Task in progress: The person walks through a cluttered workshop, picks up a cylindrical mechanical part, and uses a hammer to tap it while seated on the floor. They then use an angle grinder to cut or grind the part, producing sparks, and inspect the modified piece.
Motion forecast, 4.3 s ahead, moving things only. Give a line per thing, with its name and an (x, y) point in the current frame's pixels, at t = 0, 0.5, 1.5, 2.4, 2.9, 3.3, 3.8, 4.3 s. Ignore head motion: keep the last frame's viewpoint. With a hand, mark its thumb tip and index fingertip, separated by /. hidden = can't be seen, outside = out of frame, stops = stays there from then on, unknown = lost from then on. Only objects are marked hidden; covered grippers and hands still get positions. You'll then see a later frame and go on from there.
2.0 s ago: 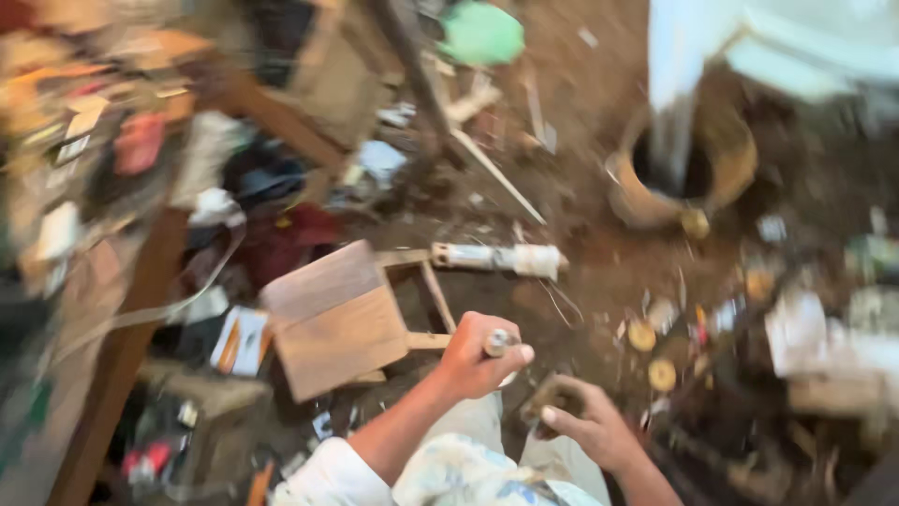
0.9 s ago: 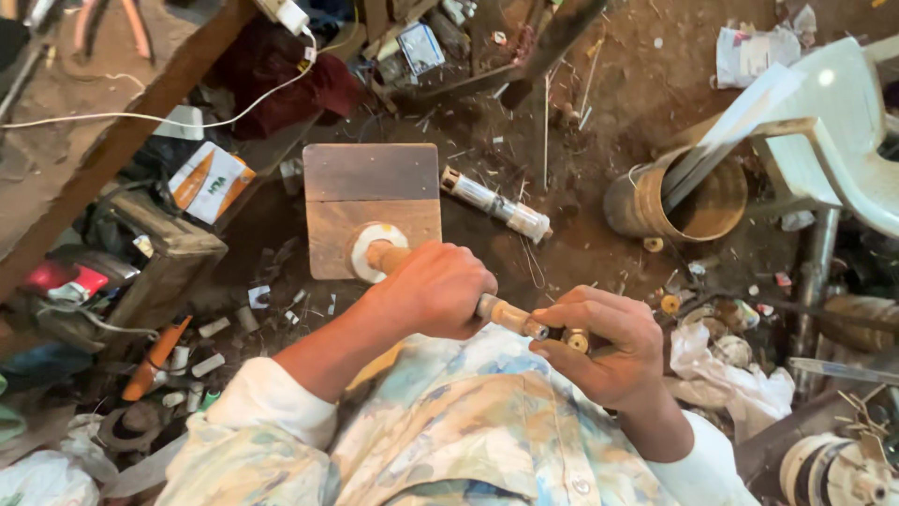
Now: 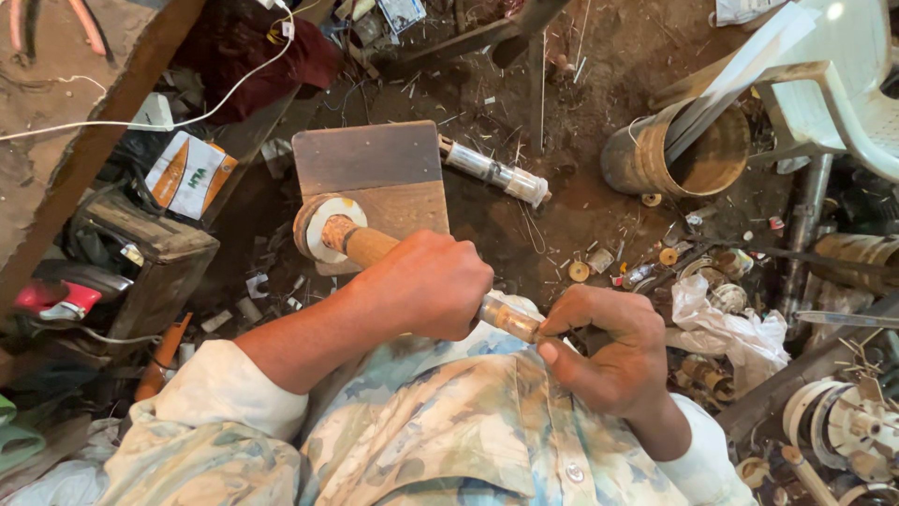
cylindrical rotor shaft with end disc: (403, 267) (413, 281) (423, 288) (430, 278) (432, 273) (443, 270) (450, 264) (450, 270)
small round brass fitting: (587, 342) (593, 352) (605, 373) (604, 376) (594, 378) hidden hidden hidden
left hand: (454, 312)/(451, 301) (460, 323)/(458, 313) (466, 329)/(463, 319) (474, 327)/(470, 312) (471, 326)/(467, 310) (479, 326)/(475, 305) (494, 321)/(484, 307) (488, 333)/(485, 307)
right hand: (549, 345)/(554, 333) (580, 355)/(561, 347) (561, 384)/(564, 344) (557, 363)/(568, 340) (546, 366)/(558, 348) (536, 376)/(552, 353) (519, 386)/(544, 366) (527, 395)/(544, 366)

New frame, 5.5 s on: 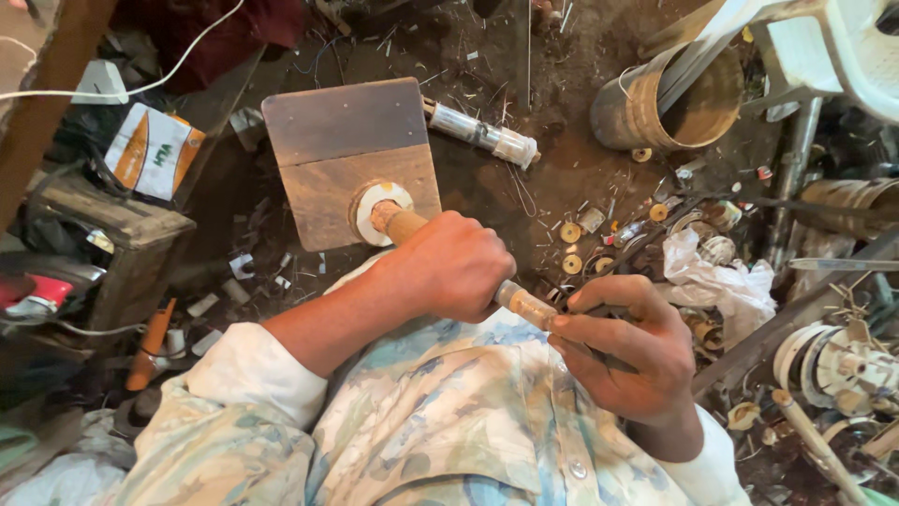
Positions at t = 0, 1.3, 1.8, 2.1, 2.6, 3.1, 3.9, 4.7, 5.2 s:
cylindrical rotor shaft with end disc: (435, 250) (418, 205) (656, 194) (790, 146) (780, 214) (807, 154) outside outside outside
small round brass fitting: hidden (616, 309) hidden hidden hidden hidden outside outside outside
left hand: (483, 300)/(476, 284) (459, 211)/(449, 210) (760, 204)/(737, 205) (894, 148)/(873, 149) (606, 100)/(580, 74) outside outside outside outside
right hand: (556, 337)/(562, 324) (575, 303)/(591, 271) (593, 228)/(660, 157) (717, 187)/(722, 160) (759, 234)/(769, 226) (787, 167)/(793, 165) outside outside outside

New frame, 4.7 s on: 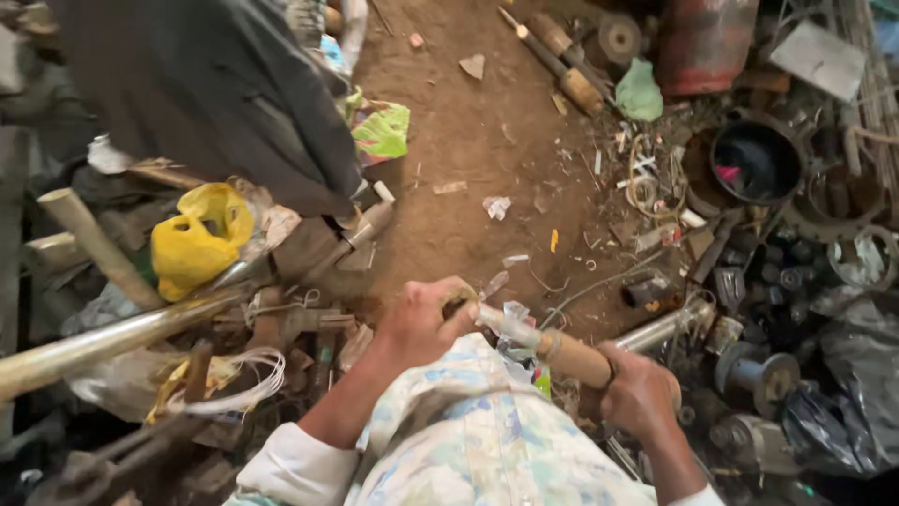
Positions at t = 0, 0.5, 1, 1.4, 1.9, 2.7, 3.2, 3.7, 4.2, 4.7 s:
cylindrical rotor shaft with end disc: (573, 357) (632, 100) outside outside outside outside outside outside outside outside
small round brass fitting: (457, 302) (545, 13) outside outside outside hidden hidden hidden hidden outside
left hand: (476, 303)/(475, 296) (566, 18)/(577, 6) outside outside outside outside outside outside outside outside
right hand: (592, 383)/(592, 357) (618, 163)/(629, 146) outside outside outside outside outside outside outside outside

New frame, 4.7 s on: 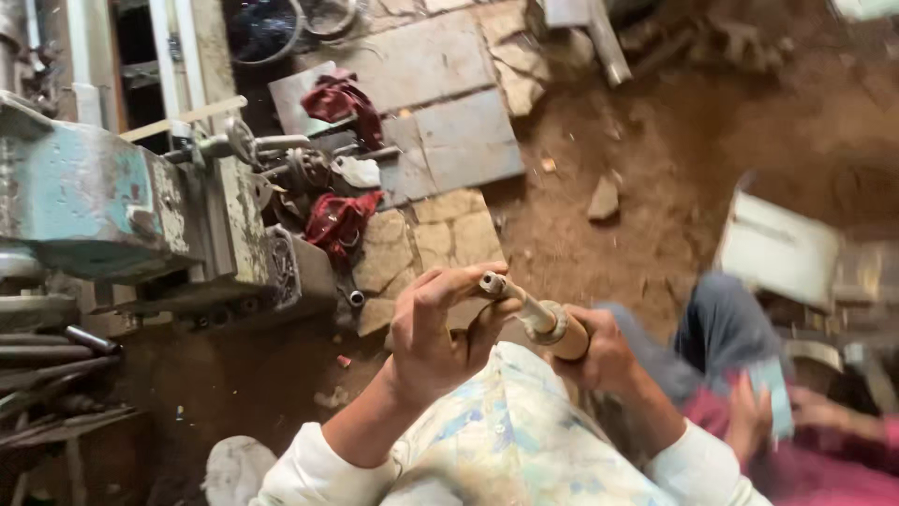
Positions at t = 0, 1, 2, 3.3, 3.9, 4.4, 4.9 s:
cylindrical rotor shaft with end disc: (559, 333) outside outside outside outside outside outside
small round brass fitting: (461, 337) outside outside hidden hidden hidden outside
left hand: (520, 300)/(477, 272) outside outside outside outside outside outside
right hand: (547, 361)/(539, 328) outside outside outside outside outside outside

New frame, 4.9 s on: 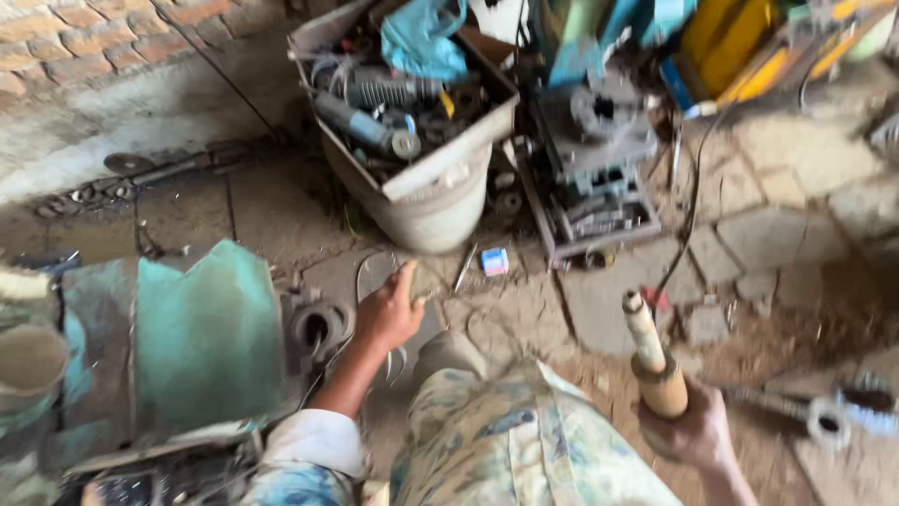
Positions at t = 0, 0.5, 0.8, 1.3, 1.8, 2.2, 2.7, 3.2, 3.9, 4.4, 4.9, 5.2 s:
cylindrical rotor shaft with end disc: (660, 385) (646, 336) (613, 362) (610, 376) (685, 342) (695, 336) (625, 283) (484, 89) (452, 108) (444, 113) stops
blue-grey angle grinder: (362, 125) (361, 113) (367, 124) (373, 106) (391, 128) (380, 274) (348, 361) (331, 306) (317, 253) (333, 50) (524, 54) (632, 100)
left hand: (421, 300)/(411, 259) (374, 159)/(379, 144) (371, 169)/(385, 152) (357, 162)/(354, 139) (359, 189)/(376, 178) (360, 292)/(369, 277) (354, 373)/(347, 345) (348, 367)/(309, 340) (335, 334)/(297, 308) (365, 159)/(338, 136) (543, 78)/(550, 100) (632, 137)/(632, 158)
right hand: (637, 406)/(651, 388) (600, 345)/(621, 336) (566, 352)/(588, 353) (570, 368)/(594, 364) (668, 356)/(684, 343) (676, 356)/(690, 341) (602, 310)/(618, 305) (446, 71)/(440, 86) (431, 73)/(419, 105) (421, 128)/(426, 140) (559, 145)/(561, 130) (618, 218)/(641, 190)

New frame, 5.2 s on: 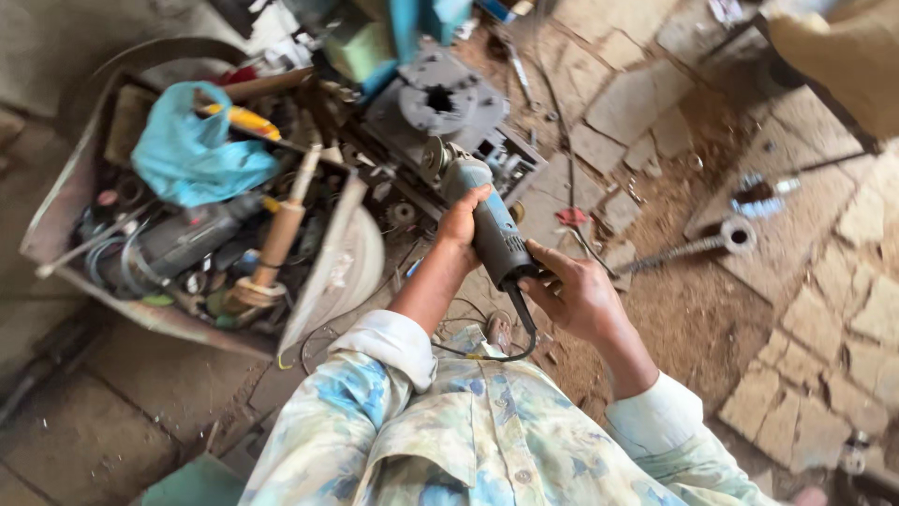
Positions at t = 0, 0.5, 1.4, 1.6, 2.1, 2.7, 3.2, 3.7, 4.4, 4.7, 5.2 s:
cylindrical rotor shaft with end disc: (282, 233) (282, 233) (282, 233) (282, 233) (290, 226) (311, 231) (323, 231) (326, 233) stops
blue-grey angle grinder: (485, 218) (609, 218) (600, 207) (593, 196) (562, 221) (531, 211) (490, 206) (464, 193) (458, 195) (457, 192) (454, 189)
left hand: (488, 176)/(497, 186) (640, 186)/(646, 197) (597, 209)/(592, 201) (428, 234)/(411, 219) (313, 248)/(288, 230) (317, 256)/(308, 239) (322, 260)/(317, 240) (328, 264)/(321, 245) stops
right hand: (526, 284)/(530, 240) (624, 303)/(636, 268) (598, 239)/(576, 204) (582, 213)/(579, 178) (554, 234)/(560, 200) (518, 228)/(533, 183) (480, 231)/(499, 173) (457, 216)/(466, 157) stops

